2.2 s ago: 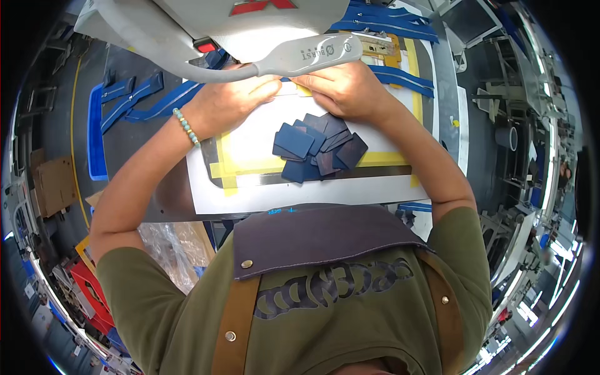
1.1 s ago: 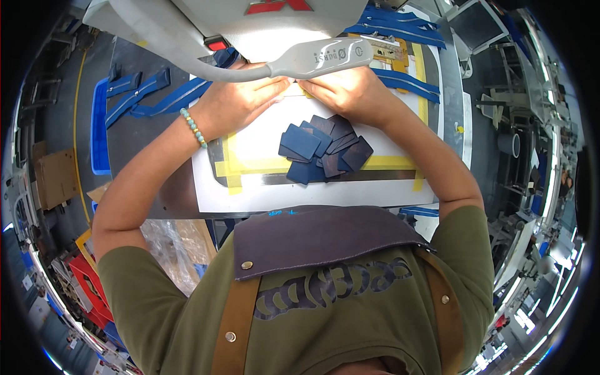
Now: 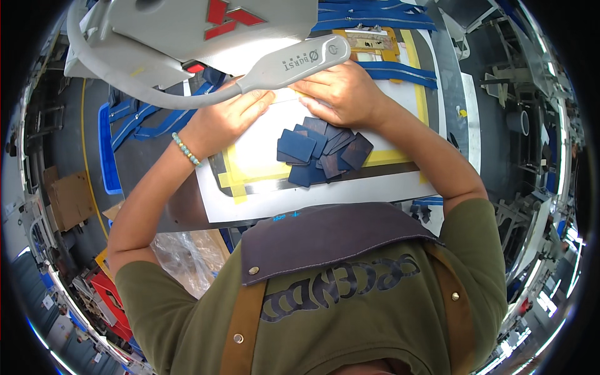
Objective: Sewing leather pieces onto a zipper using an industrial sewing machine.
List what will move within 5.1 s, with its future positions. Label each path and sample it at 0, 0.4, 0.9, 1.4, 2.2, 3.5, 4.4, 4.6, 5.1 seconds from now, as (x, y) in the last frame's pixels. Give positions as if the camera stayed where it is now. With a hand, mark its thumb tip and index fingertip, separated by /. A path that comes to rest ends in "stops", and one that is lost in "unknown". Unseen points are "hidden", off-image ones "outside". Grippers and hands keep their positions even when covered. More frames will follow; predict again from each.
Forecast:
right hand: (310, 98)/(294, 84) (310, 104)/(293, 87) (307, 104)/(291, 80) (328, 90)/(310, 81) (304, 87)/(291, 80) (311, 94)/(295, 84) (322, 87)/(303, 75) (326, 84)/(307, 72) (315, 92)/(294, 86)

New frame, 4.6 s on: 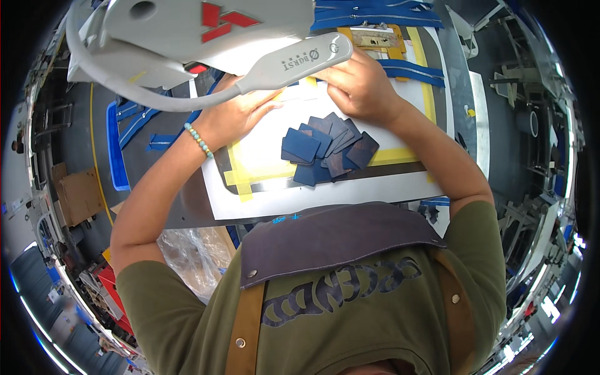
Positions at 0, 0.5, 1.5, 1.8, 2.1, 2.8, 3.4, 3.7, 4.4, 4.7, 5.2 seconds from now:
left hand: (275, 106)/(280, 88) (276, 107)/(281, 89) (266, 103)/(273, 87) (266, 104)/(275, 85) (266, 106)/(278, 89) (264, 103)/(279, 88) stops
right hand: (332, 82)/(313, 70) (321, 90)/(300, 85) (317, 82)/(303, 72) (309, 80)/(294, 77) (306, 81)/(304, 79) (306, 91)/(300, 83) (312, 92)/(301, 82) (315, 90)/(300, 82) (334, 97)/(313, 89) stops

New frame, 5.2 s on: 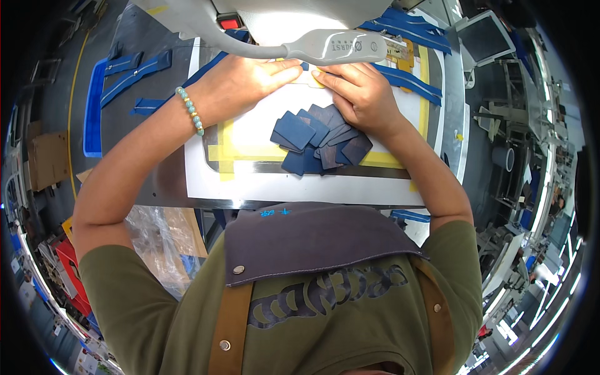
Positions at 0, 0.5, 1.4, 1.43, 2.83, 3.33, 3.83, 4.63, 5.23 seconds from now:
blue zipper with leather tab: (399, 78) (400, 79) (411, 77) (411, 78) (330, 73) (325, 79) (305, 96) (161, 61) (161, 64)
left hand: (268, 82)/(294, 72) (266, 83)/(292, 72) (260, 77)/(260, 64) (259, 77)/(260, 63) (302, 93)/(298, 93) (301, 89)/(301, 80) (277, 86)/(289, 73) (84, 74)/(106, 56) (230, 94)/(238, 78)
right hand: (338, 90)/(321, 78) (335, 92)/(320, 79) (344, 85)/(329, 70) (345, 85)/(329, 70) (349, 65)/(338, 73) (345, 70)/(337, 77) (331, 132)/(330, 116) (393, 184)/(382, 154) (354, 147)/(347, 124)

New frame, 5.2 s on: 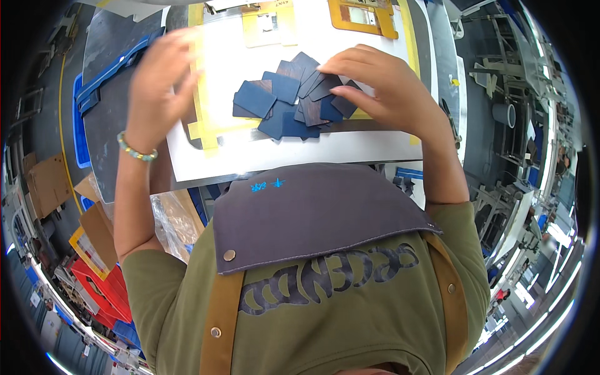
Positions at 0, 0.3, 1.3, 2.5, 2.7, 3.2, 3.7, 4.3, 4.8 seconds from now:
navy leather piece: (255, 98) (255, 98) (269, 75) (266, 22) stops
left hand: (198, 64)/(203, 46) (235, 84)/(234, 45) (245, 98)/(262, 84) (240, 43)/(253, 32) (242, 43)/(255, 32) (249, 36)/(257, 29) (253, 32)/(251, 31) (250, 34)/(244, 31) (256, 23)/(257, 18)
right hand: (340, 95)/(328, 72) (294, 105)/(280, 82) (290, 62)/(287, 61) (299, 32)/(291, 22) (302, 26)/(299, 22) (291, 42)/(285, 28) (286, 41)/(283, 30) (288, 49)/(277, 31) (276, 48)/(268, 32)

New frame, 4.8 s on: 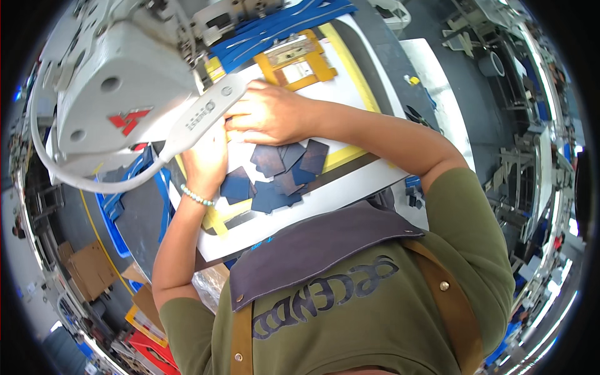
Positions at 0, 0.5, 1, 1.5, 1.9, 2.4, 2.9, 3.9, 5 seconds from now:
blue zipper: hidden (257, 39) (256, 30) (265, 22) outside (295, 84) (309, 44) outside (329, 87)
left hand: (219, 122)/(218, 116) (223, 142)/(218, 128) (220, 141)/(216, 129) (219, 140)/(218, 128) (219, 143)/(217, 132) (221, 147)/(221, 138) (218, 145)/(217, 138) stops
right hand: (242, 139)/(231, 127) (266, 52)/(257, 46) (250, 37)/(251, 29) (270, 19)/(266, 19) outside (317, 103)/(296, 98) (328, 39)/(321, 42) outside (300, 108)/(293, 96)

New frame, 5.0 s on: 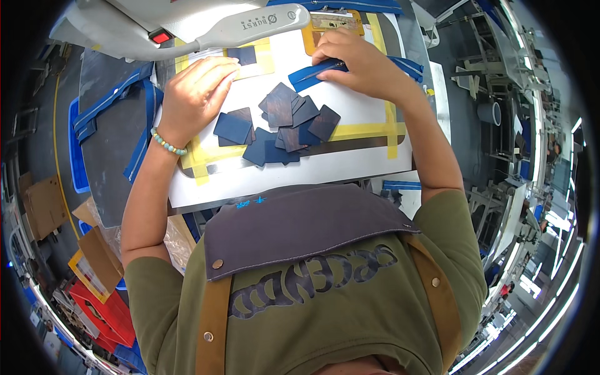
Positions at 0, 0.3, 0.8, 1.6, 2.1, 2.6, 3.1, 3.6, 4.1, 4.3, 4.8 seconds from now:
blue zipper: (361, 66) (333, 50) (315, 52) (318, 49) (338, 49) (312, 51) (351, 48) (353, 47) (337, 47) stops
left hand: (230, 77)/(234, 70) (230, 77)/(235, 69) (242, 81)/(244, 62) (245, 82)/(247, 65) (241, 83)/(246, 62) (244, 81)/(247, 66) (244, 83)/(245, 67) (242, 81)/(246, 64) (234, 85)/(238, 67) (224, 86)/(228, 65) (234, 94)/(239, 72)
right hand: (324, 74)/(322, 61) (316, 47)/(318, 43) (271, 52)/(266, 41) (366, 43)/(362, 33) (287, 69)/(269, 63) (289, 4)/outside (296, 56)/(282, 52) (299, 57)/(285, 54) (275, 85)/(257, 61) (272, 89)/(254, 61) (271, 94)/(256, 67)

